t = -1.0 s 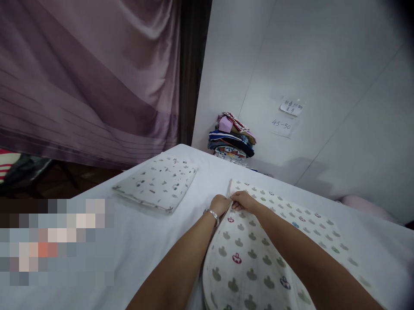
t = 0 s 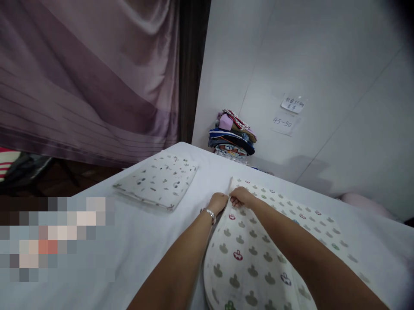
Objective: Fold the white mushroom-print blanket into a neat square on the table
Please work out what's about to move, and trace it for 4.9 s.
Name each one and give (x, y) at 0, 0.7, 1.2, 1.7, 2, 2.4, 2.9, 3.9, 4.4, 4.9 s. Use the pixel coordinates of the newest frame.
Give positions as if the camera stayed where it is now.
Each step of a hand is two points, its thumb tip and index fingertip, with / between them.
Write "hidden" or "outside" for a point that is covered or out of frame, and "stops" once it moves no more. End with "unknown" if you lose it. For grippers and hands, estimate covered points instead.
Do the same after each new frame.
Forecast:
right hand: (229, 196)/(230, 197) (236, 198)/(237, 198) (229, 197)/(229, 199) (232, 198)/(232, 200) (235, 199)/(235, 200) (237, 199)/(237, 200) (233, 197)/(234, 200) (240, 197)/(241, 199) (237, 198)/(237, 198) (232, 199)/(232, 200)

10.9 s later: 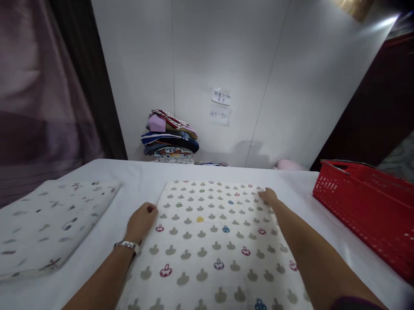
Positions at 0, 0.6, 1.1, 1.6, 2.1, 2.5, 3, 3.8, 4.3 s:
white mushroom-print blanket: (217, 234) (219, 227) (221, 227) (219, 232) (215, 236) (215, 235) (215, 235) (217, 233) (217, 233)
left hand: (156, 210)/(156, 210) (159, 207)/(160, 202) (162, 207)/(160, 205) (157, 224)/(158, 230) (153, 232)/(157, 238) (149, 234)/(154, 228) (151, 228)/(155, 231) stops
right hand: (260, 193)/(263, 192) (259, 182)/(262, 183) (221, 200)/(219, 198) (162, 224)/(162, 222) (155, 228)/(158, 228) (158, 228)/(160, 228) (157, 226)/(160, 228) (172, 218)/(171, 221) (172, 219)/(172, 222)

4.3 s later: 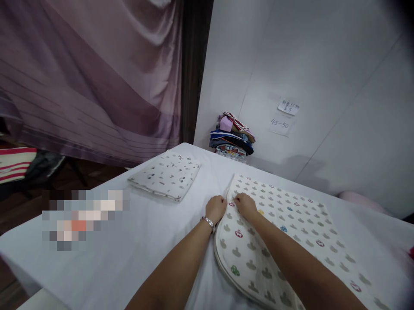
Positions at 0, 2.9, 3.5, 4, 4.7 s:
right hand: (237, 200)/(235, 202) (229, 201)/(230, 201) (227, 200)/(227, 204) (285, 249)/(279, 246) (370, 271)/(373, 283)

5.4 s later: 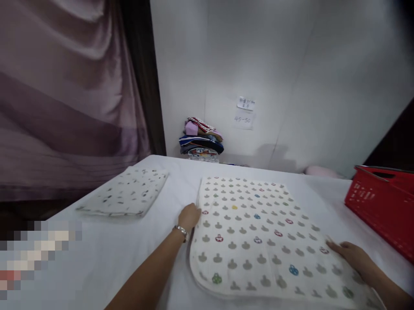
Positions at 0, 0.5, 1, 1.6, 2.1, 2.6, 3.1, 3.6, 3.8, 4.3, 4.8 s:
left hand: (198, 208)/(195, 211) (199, 207)/(197, 211) (201, 203)/(198, 208) (199, 204)/(195, 202) stops

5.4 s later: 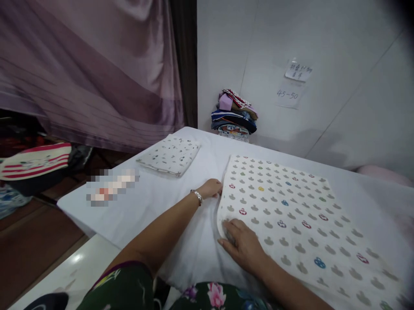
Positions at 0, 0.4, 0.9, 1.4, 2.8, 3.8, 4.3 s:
left hand: (223, 186)/(223, 190) (224, 198)/(224, 203) (223, 198)/(223, 202) (225, 196)/(224, 195) (223, 194)/(224, 199) (223, 198)/(222, 201) (222, 197)/(221, 200)
right hand: (222, 240)/(221, 227) (229, 224)/(225, 214) (230, 202)/(227, 195) (228, 194)/(229, 198) (227, 195)/(227, 197) (247, 195)/(243, 190) (279, 201)/(278, 193)

